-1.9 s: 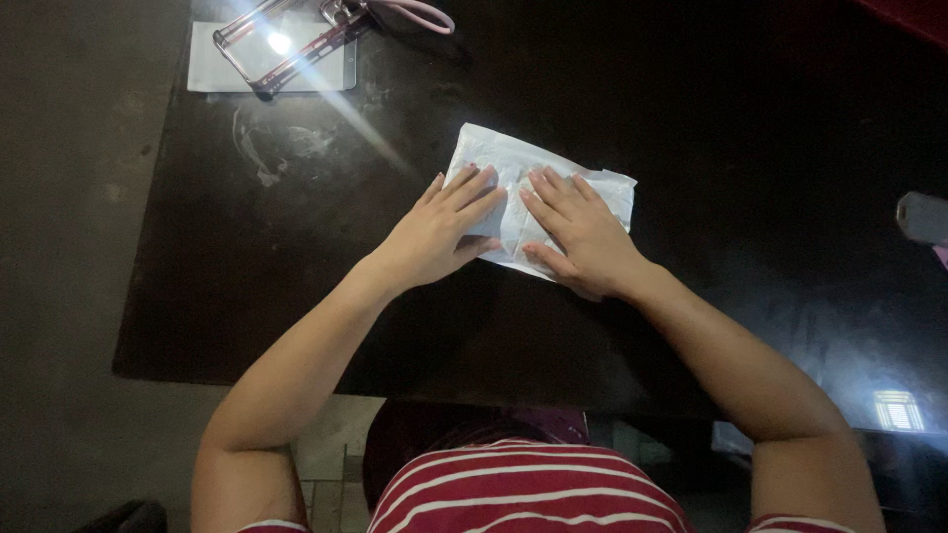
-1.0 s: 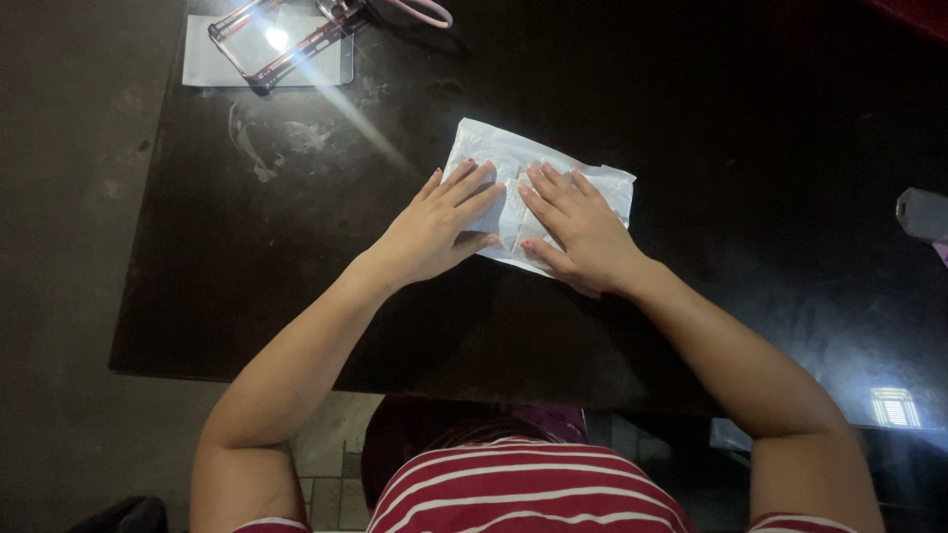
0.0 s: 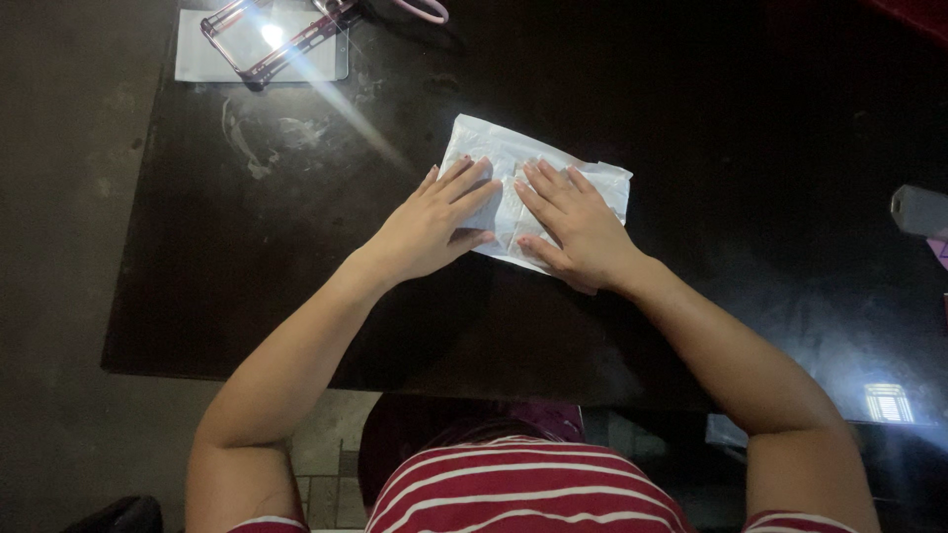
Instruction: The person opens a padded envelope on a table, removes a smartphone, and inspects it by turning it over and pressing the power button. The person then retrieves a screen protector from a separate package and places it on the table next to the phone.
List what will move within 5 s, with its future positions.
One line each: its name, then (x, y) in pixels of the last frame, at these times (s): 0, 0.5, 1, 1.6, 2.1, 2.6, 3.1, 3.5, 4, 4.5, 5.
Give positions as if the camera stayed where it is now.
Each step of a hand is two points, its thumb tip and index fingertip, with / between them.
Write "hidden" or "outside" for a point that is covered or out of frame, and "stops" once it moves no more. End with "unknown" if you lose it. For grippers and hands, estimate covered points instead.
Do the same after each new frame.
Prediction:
white plastic envelope: (530, 197) (530, 197) (518, 193) (506, 193) (564, 161) (557, 137) (544, 78) (574, 95) (603, 139) stops
smartphone: hidden hidden (549, 192) (539, 232) (549, 209) (560, 186) (571, 161) (574, 219) (555, 241) (516, 233) (520, 213)
left hand: (491, 242)/(496, 183) (491, 232)/(498, 176) (463, 203)/(432, 136) (487, 192)/(453, 126) (540, 247)/(449, 163) (559, 183)/(539, 123) (514, 29)/(509, 11) (569, 88)/(563, 89) (539, 87)/(539, 69) (447, 174)/(483, 168) (499, 206)/(485, 167)
right hand: (523, 242)/(519, 183) (521, 238)/(516, 185) (567, 215)/(567, 184) (508, 271)/(527, 175) (519, 255)/(597, 163) (509, 251)/(547, 154) (532, 235)/(572, 150) (554, 278)/(576, 197) (545, 299)/(564, 216) (509, 290)/(517, 201) (569, 208)/(509, 217)

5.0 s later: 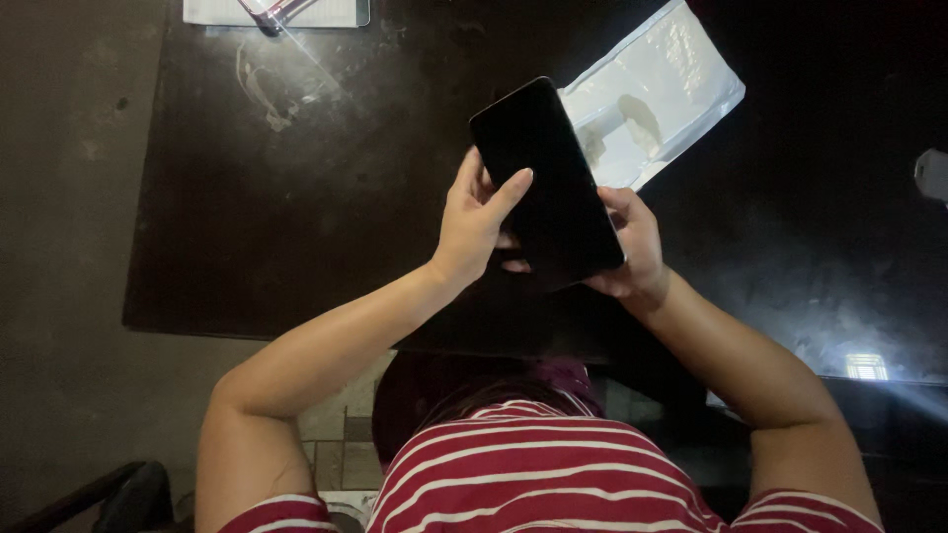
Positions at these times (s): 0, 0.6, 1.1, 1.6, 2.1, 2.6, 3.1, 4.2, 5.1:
white plastic envelope: (649, 101) (649, 101) (649, 101) (687, 121) (874, 203) (917, 199) stops
smartphone: (547, 184) (520, 170) (522, 171) (521, 186) (537, 205) (534, 193) (523, 196) (486, 182) (524, 221)
clear phone case with pink strap: (279, 9) (279, 9) (279, 9) (279, 9) (279, 9) (279, 9) (279, 9) outside (579, 89)
left hand: (526, 176)/(511, 134) (501, 159)/(507, 140) (511, 153)/(518, 142) (511, 169)/(519, 159) (529, 189)/(539, 179) (526, 183)/(533, 170) (512, 174)/(523, 170) (438, 122)/(477, 134) (495, 154)/(522, 184)
right hand: (599, 179)/(536, 187) (564, 185)/(545, 160) (553, 200)/(552, 193) (587, 162)/(596, 109) (806, 143)/(849, 130) (677, 145)/(722, 77) (564, 182)/(565, 138) outside (591, 162)/(589, 151)

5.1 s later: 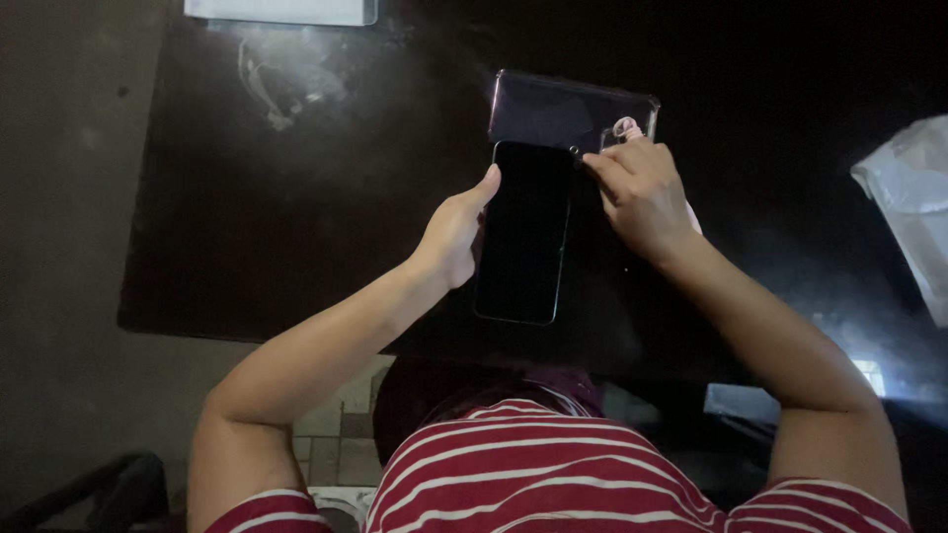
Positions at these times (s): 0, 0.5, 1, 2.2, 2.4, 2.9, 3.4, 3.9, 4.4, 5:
smartphone: (524, 232) (517, 222) (468, 222) (466, 208) (465, 201) (463, 200) (475, 232) (501, 249) (495, 255) (495, 255)
clear phone case with pink strap: (572, 118) (582, 134) (597, 108) stops
glass screen protector: (287, 10) (287, 10) (287, 10) (590, 232) (582, 233) (585, 250) (585, 250) (585, 250) (613, 264) (632, 196)
white translucent sleeve: (274, 10) (274, 10) (274, 10) (576, 224) (564, 219) (557, 228) (557, 228) (578, 249) (602, 225) (626, 166)
left hand: (494, 168)/(521, 195) (477, 164)/(515, 173) (463, 167)/(459, 120) (438, 138)/(423, 128) (436, 126)/(425, 121) (432, 123)/(432, 108) (436, 154)/(441, 136) (480, 155)/(477, 147) (522, 183)/(527, 162) (524, 157)/(535, 146)
right hand: (590, 173)/(587, 162) (575, 130)/(593, 114) (370, 41)/outside (608, 275)/(603, 252) (602, 271)/(609, 236) (597, 252)/(613, 222) (601, 200)/(616, 153) (571, 187)/(576, 176) (640, 158)/(642, 154) (682, 145)/(690, 103)

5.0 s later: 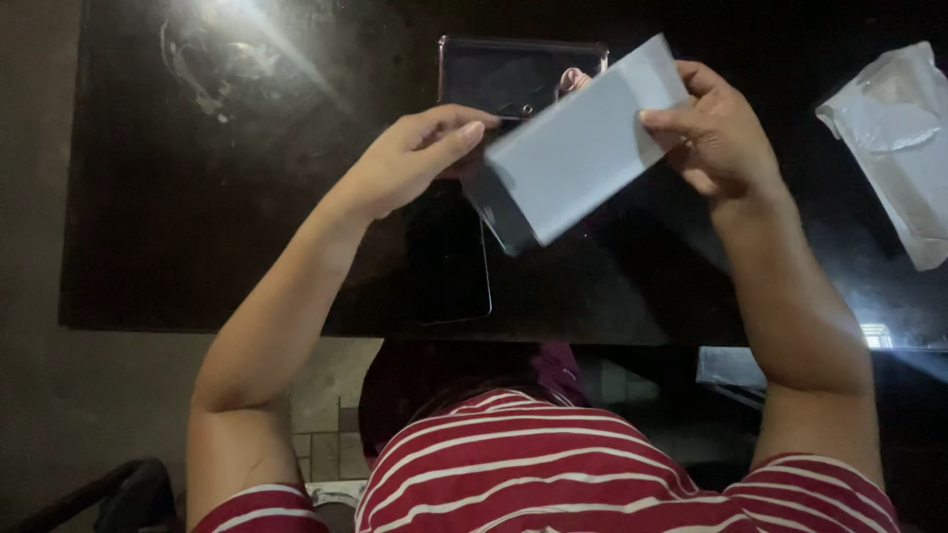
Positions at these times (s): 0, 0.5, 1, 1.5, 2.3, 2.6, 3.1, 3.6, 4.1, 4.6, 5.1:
glass screen protector: (560, 166) (550, 99) (518, 109) (467, 70) (468, 198) (450, 205) (451, 206) (450, 206) (453, 210) (461, 208) (492, 203)
white translucent sleeve: (587, 141) (590, 94) (551, 153) (629, 146) (651, 111) (626, 95) (615, 92) stops
left hand: (477, 135)/(492, 125) (478, 156)/(476, 103) (450, 89)/(454, 101) (393, 49)/(398, 73) (448, 126)/(446, 136) (439, 134)/(434, 140) (429, 149)/(415, 152) (438, 151)/(422, 157) (438, 154)/(420, 159) (434, 187)/(416, 136) (470, 180)/(445, 139)
right hand: (641, 116)/(650, 72) (640, 117)/(661, 82) (604, 189)/(600, 174) (687, 160)/(687, 156) (705, 112)/(716, 86) (627, 138)/(652, 90) (510, 188)/(508, 136) (504, 214)/(500, 153) (506, 217)/(503, 155) (505, 221)/(513, 153) (529, 205)/(533, 166)

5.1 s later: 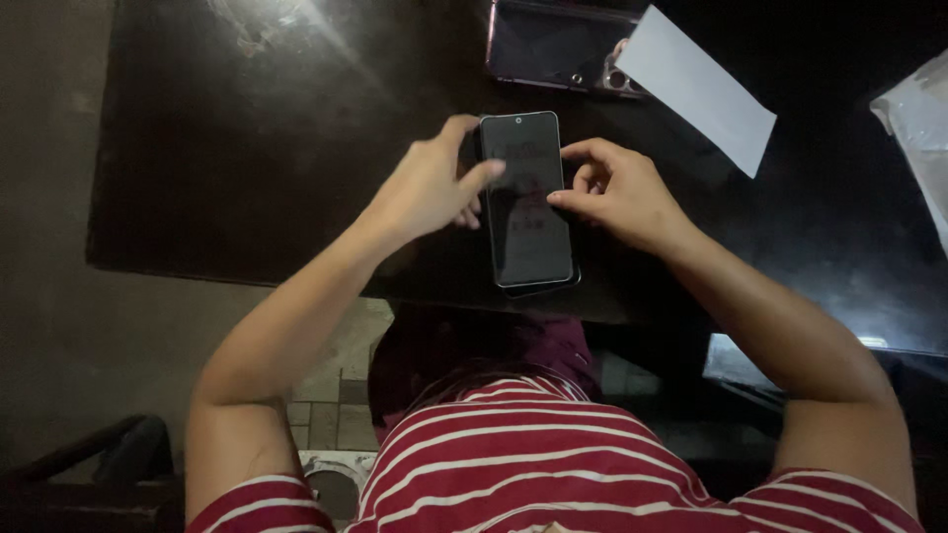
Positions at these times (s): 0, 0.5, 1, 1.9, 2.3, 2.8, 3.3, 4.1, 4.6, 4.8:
smartphone: (530, 215) (530, 215) (530, 215) (530, 215) (530, 215) (530, 215) (520, 189) (530, 161) (543, 185) (543, 187)
glass screen protector: (526, 198) (518, 213) (535, 106) (556, 43) (598, 62) stops
white translucent sleeve: (696, 89) (696, 89) (616, 61) (601, 15) (610, 22) stops
left hand: (498, 169)/(473, 124) (490, 127)/(478, 128) (437, 41)/(433, 50) (474, 34)/(464, 44) (458, 63)/(467, 53) (452, 137)/(456, 101) (446, 124)/(458, 127) (451, 90)/(573, 108) (462, 111)/(583, 134) (466, 117)/(582, 141)
right hand: (555, 199)/(561, 157) (646, 137)/(680, 15) (608, 127)/outside (601, 110)/outside (562, 190)/(552, 102) (555, 283)/(530, 150) (525, 289)/(557, 173) (628, 96)/(620, 71) (625, 85)/(607, 87) (624, 88)/(606, 93)

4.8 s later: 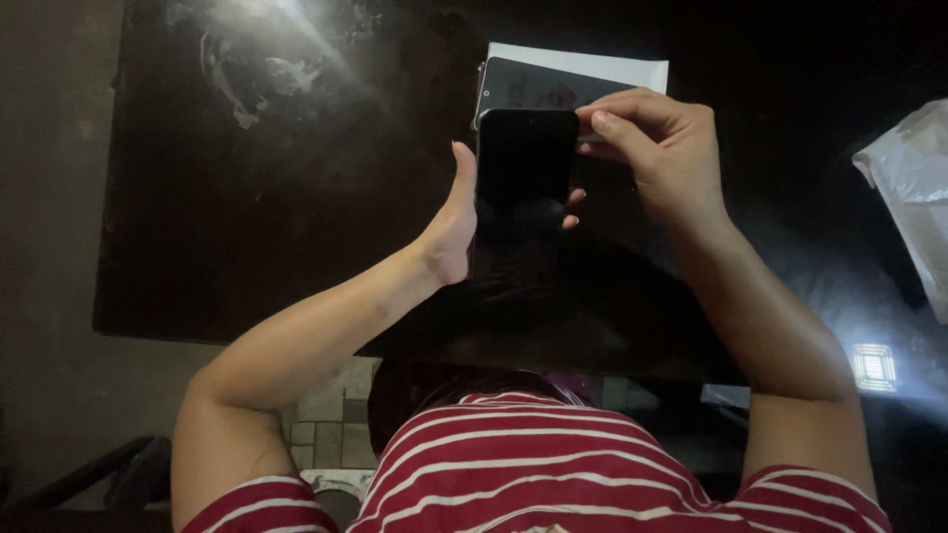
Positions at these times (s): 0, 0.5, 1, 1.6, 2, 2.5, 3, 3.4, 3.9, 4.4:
smartphone: (521, 204) (521, 203) (518, 201) (506, 191) (503, 192) (500, 204) (494, 195) (487, 191) (486, 188) (480, 181)
left hand: (453, 141)/(562, 162) (450, 142)/(560, 161) (450, 136)/(558, 155) (436, 129)/(522, 129) (425, 129)/(529, 136) (428, 136)/(529, 152) (422, 138)/(523, 154) (415, 141)/(521, 156) (419, 147)/(521, 155) (414, 152)/(519, 147)
right hand: (598, 114)/(582, 119) (589, 120)/(578, 116) (559, 148)/(564, 103) (506, 274)/(501, 174) (513, 300)/(499, 242) (518, 306)/(510, 267) (523, 298)/(513, 259) (531, 295)/(520, 265) (535, 294)/(526, 265) (527, 291)/(535, 281)

